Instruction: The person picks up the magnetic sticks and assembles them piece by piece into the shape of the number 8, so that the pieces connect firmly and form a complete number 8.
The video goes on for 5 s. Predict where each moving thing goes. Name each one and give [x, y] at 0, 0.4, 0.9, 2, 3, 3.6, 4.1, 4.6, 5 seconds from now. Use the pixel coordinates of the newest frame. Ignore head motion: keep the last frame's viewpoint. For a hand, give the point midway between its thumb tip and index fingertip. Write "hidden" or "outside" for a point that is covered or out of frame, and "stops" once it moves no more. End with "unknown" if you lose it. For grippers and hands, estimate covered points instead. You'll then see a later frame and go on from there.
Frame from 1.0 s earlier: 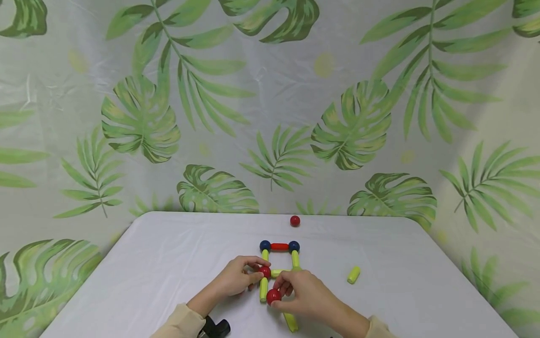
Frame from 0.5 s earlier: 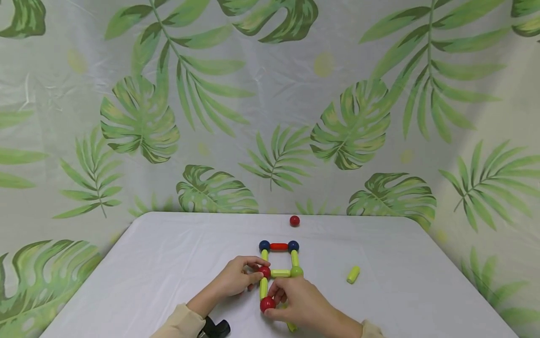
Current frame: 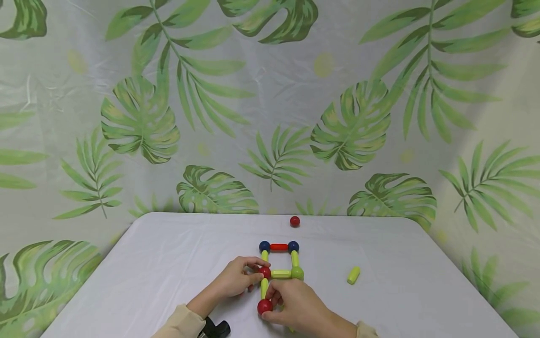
yellow-green magnetic stick: [290, 323] [290, 323] [290, 323] [290, 323] [290, 316] [291, 311] [286, 308] stops
left hand: [271, 270] [272, 270] [272, 270] [270, 295] [273, 307] stops
right hand: [268, 309] [267, 309] [266, 309] [288, 301] [292, 317] [295, 312] [291, 310] [286, 309] [286, 310]

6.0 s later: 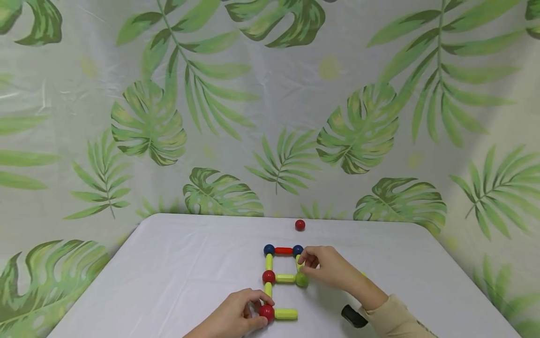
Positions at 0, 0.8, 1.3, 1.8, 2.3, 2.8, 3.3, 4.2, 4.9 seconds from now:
red magnetic ball: [300, 225] [300, 225] [300, 225] [300, 225] [300, 224] [299, 224] [300, 226] [318, 224] [319, 239]
right hand: [304, 267] [307, 229] [303, 225] [301, 224] [300, 224] [299, 225] [300, 226] [317, 225] [318, 240]

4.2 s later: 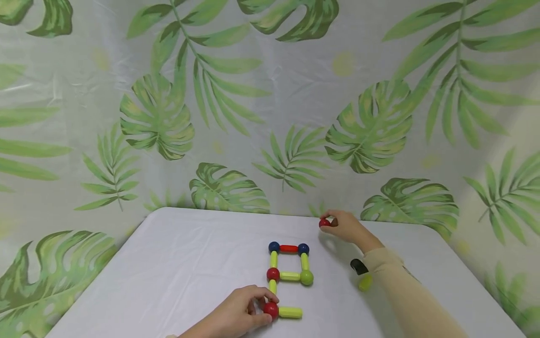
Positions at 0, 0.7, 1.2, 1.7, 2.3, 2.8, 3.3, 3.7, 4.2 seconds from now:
red magnetic ball: [325, 223] [326, 239] [329, 255] [326, 276] [319, 302] [313, 311] stops
left hand: [279, 309] [280, 309] [280, 309] [280, 310] [280, 310] [280, 310] [280, 309] [280, 307] [276, 290]
right hand: [323, 224] [325, 240] [327, 256] [324, 278] [316, 303] [312, 312] stops

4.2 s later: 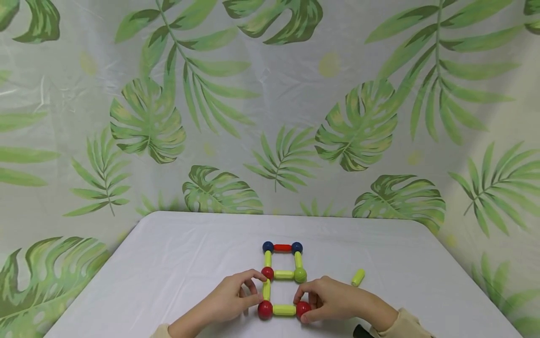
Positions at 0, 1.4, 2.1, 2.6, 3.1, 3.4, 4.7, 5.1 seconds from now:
yellow-green magnetic stick: [358, 278] [358, 278] [358, 278] [358, 278] [357, 279] [357, 278] [334, 279] [326, 279]
left hand: [270, 288] [275, 276] stops
right hand: [301, 311] [304, 308] [335, 275] [356, 270] [361, 271] [356, 271] [334, 272] [327, 273]

